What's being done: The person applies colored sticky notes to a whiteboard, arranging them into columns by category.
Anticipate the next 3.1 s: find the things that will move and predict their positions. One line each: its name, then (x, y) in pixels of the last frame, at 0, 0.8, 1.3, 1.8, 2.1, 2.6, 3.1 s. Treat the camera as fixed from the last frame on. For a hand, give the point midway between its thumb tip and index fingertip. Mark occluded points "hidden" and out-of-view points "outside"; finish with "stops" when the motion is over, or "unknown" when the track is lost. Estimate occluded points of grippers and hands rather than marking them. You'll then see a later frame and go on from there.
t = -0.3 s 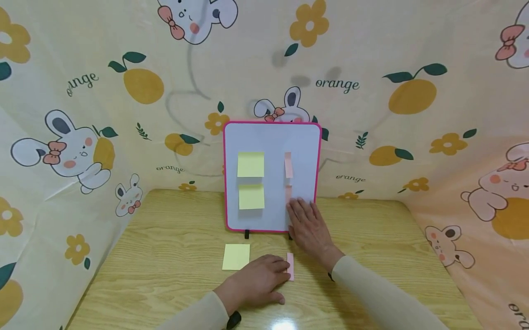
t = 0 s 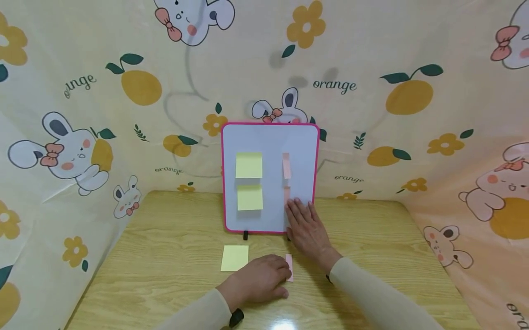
left hand: (292, 281) (281, 209) (282, 207) (284, 202) stops

